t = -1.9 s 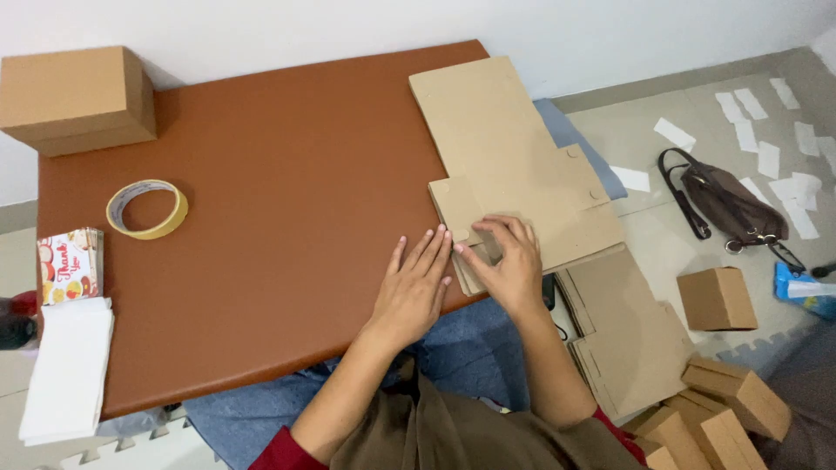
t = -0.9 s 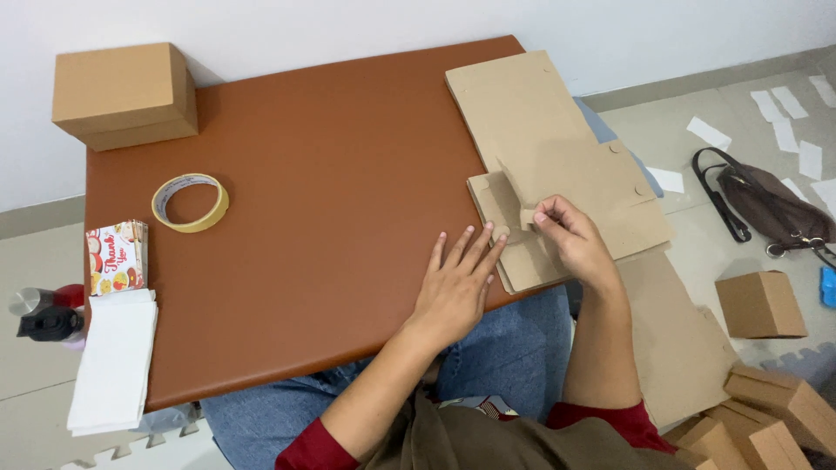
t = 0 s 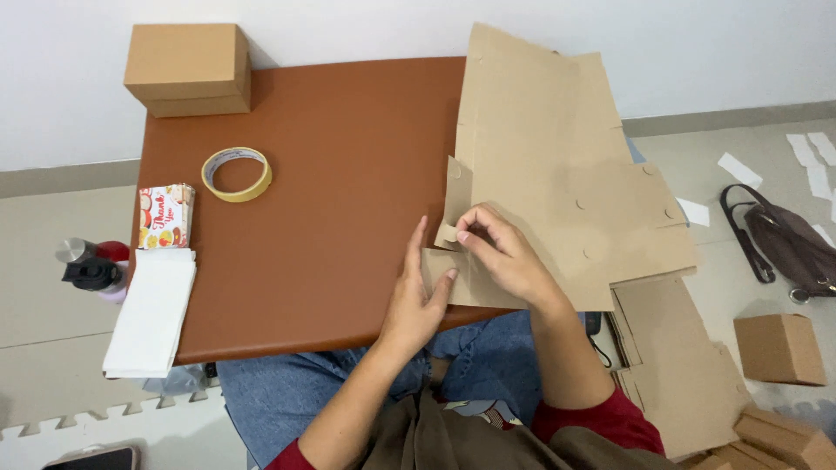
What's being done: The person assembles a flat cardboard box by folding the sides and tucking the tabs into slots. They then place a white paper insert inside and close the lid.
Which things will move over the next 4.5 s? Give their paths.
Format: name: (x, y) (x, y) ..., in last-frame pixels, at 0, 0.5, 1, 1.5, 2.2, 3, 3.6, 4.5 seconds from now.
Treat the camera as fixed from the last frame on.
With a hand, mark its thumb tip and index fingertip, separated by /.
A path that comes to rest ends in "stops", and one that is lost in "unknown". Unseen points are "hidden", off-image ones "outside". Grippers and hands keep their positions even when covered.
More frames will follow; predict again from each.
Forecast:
flat die-cut cardboard box blank: (529, 180) (375, 220) (387, 208) (386, 205) (389, 207) (392, 227) (398, 216) (398, 215)
left hand: (454, 275)/(422, 213) (326, 309)/(279, 262) (326, 292)/(304, 310) (325, 281)/(331, 244) (351, 294)/(326, 243) (326, 243)/(261, 183) (395, 257)/(362, 217) (422, 291)/(386, 243)
right hand: (459, 237)/(459, 238) (455, 310)/(438, 292) (449, 260)/(443, 247) (417, 296)/(421, 254) (383, 307)/(384, 248) (468, 251)/(462, 226) (427, 295)/(428, 257) (423, 303)/(427, 256)

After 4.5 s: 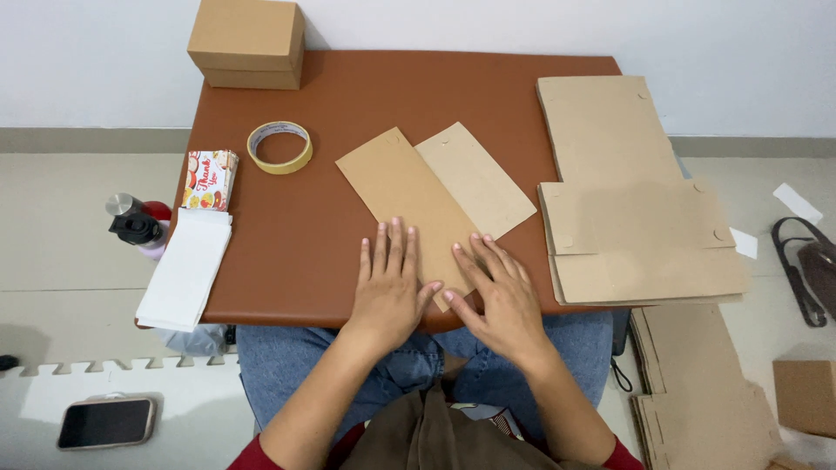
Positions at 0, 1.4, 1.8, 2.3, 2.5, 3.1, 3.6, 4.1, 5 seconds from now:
flat die-cut cardboard box blank: (428, 205) (399, 214) (400, 216) (413, 213) (433, 217) (420, 221) stops
left hand: (443, 284)/(412, 232) (402, 260)/(390, 218) (403, 258)/(389, 217) (441, 277)/(432, 246) (398, 264)/(395, 220) (391, 288)/(366, 238) (396, 288)/(414, 241) (399, 289)/(416, 244) (392, 284)/(392, 223)
right hand: (443, 296)/(452, 250) (418, 197)/(436, 171) (418, 240)/(435, 208) (475, 258)/(477, 248) (494, 252)/(513, 246) (473, 247)/(462, 216) (437, 280)/(443, 244) (451, 199)/(450, 180) (479, 269)/(460, 248)

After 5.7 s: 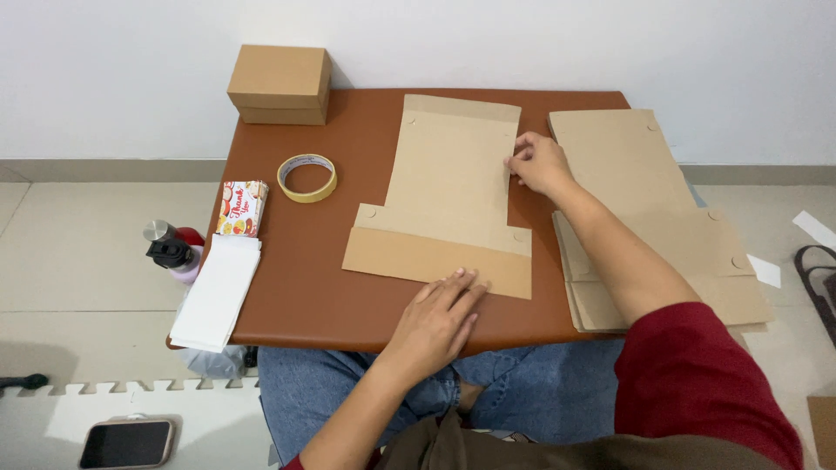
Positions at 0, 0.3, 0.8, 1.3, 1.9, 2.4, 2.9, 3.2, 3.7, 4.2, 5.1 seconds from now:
left hand: (476, 318)/(485, 288) (485, 301)/(503, 269) (408, 263)/(416, 259) (463, 307)/(463, 293) (465, 298)/(475, 269) (462, 301)/(469, 274) (406, 337)/(362, 294) (445, 334)/(421, 284) (443, 297)/(426, 256) (459, 283)/(474, 250) (458, 287)/(466, 242)
right hand: (511, 165)/(516, 148) (502, 162)/(503, 139) (550, 269)/(533, 260) (526, 309)/(517, 282) (468, 289)/(475, 251) (471, 337)/(474, 297) (464, 321)/(465, 285) (466, 323)/(465, 286) (477, 311)/(467, 291) (479, 289)/(525, 240) (475, 221)/(470, 194)

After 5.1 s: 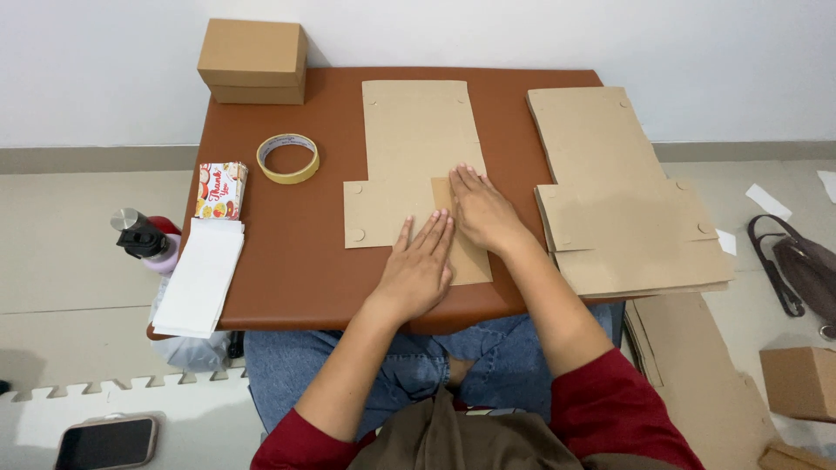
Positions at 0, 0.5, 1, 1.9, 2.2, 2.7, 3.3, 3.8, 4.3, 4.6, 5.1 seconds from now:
left hand: (446, 266)/(452, 222) (441, 276)/(425, 199) (417, 267)/(387, 194) (437, 209)/(411, 177) (458, 213)/(459, 181) (464, 225)/(458, 186) stops
right hand: (459, 201)/(453, 175) (429, 271)/(418, 248) (424, 280)/(411, 252) (428, 275)/(431, 229) (453, 255)/(440, 249) (465, 192)/(488, 169) (460, 157)/(451, 153) (459, 154)/(458, 134) (457, 151)/(457, 118) (456, 149)/(456, 113) (427, 148)/(435, 121)

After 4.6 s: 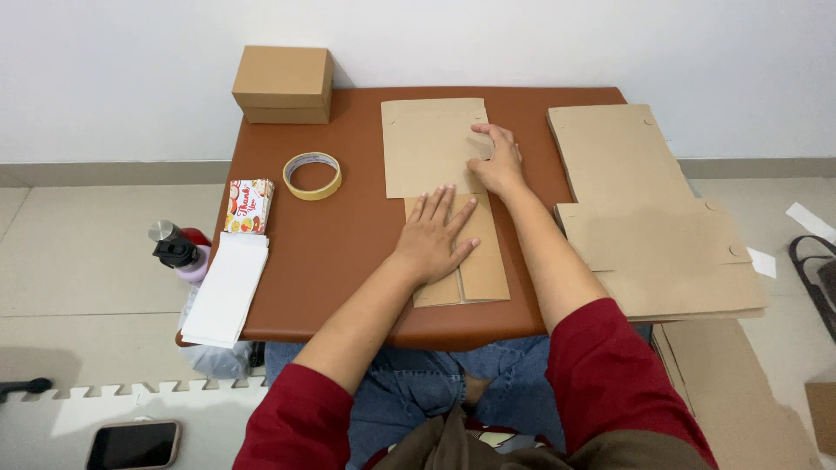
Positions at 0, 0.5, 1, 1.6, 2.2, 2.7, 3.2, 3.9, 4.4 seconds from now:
left hand: (478, 242)/(475, 203) (479, 240)/(474, 205) (477, 241)/(474, 202) (478, 241)/(474, 203) (478, 240)/(473, 201) (468, 245)/(413, 179) (442, 220)/(418, 178) (441, 202)/(429, 168) (421, 179)/(399, 145)
right hand: (474, 165)/(474, 131) (445, 164)/(454, 138) (469, 127)/(468, 96) (467, 125)/(459, 97) (450, 127)/(464, 115) (450, 210)/(465, 183) (454, 259)/(450, 220) (454, 279)/(445, 239) (454, 279)/(446, 237)

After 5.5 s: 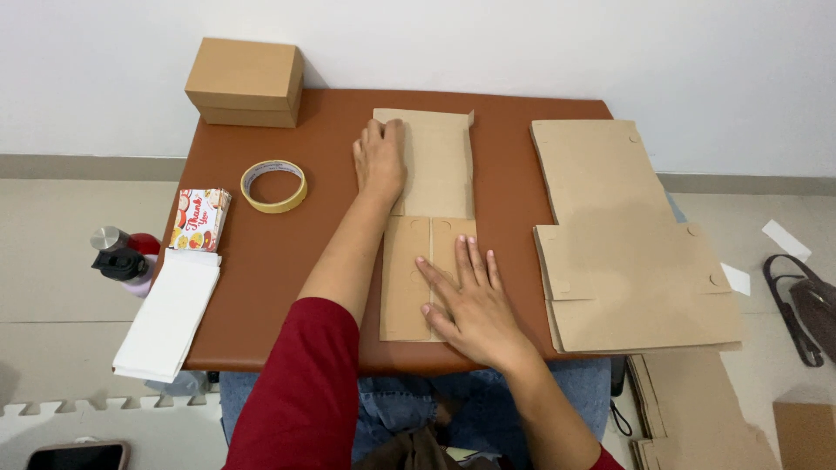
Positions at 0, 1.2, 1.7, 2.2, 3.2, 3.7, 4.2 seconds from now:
flat die-cut cardboard box blank: (428, 218) (430, 219) (433, 261) (398, 252) (380, 254) (367, 258) (360, 257)
left hand: (389, 150)/(398, 125) (394, 131)/(403, 119) (345, 179)/(342, 167) (275, 187)/(266, 185) (444, 272)/(451, 255) (460, 305)/(462, 302) (470, 304)/(459, 319)
right hand: (427, 312)/(418, 263) (414, 363)/(415, 275) (536, 319)/(526, 286) (512, 262)/(514, 263) (520, 296)/(523, 293) (499, 282)/(502, 283) (481, 291)/(485, 290)

